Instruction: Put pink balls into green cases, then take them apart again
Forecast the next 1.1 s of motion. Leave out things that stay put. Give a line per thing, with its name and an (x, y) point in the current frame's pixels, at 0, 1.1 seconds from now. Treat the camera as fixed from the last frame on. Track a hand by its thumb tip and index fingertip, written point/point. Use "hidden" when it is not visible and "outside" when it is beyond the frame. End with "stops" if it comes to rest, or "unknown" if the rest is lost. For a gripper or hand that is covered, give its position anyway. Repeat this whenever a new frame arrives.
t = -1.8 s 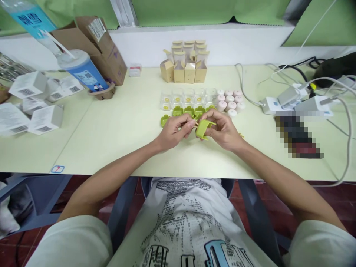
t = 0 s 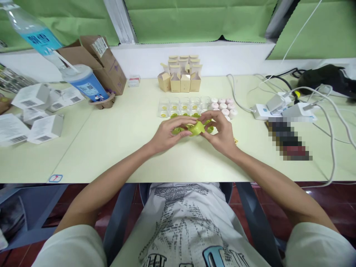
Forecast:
green plastic case: (197, 128) (164, 119)
left hand: (193, 134)/(197, 124) (163, 119)/(166, 116)
right hand: (195, 130)/(200, 117) (206, 121)/(203, 120)

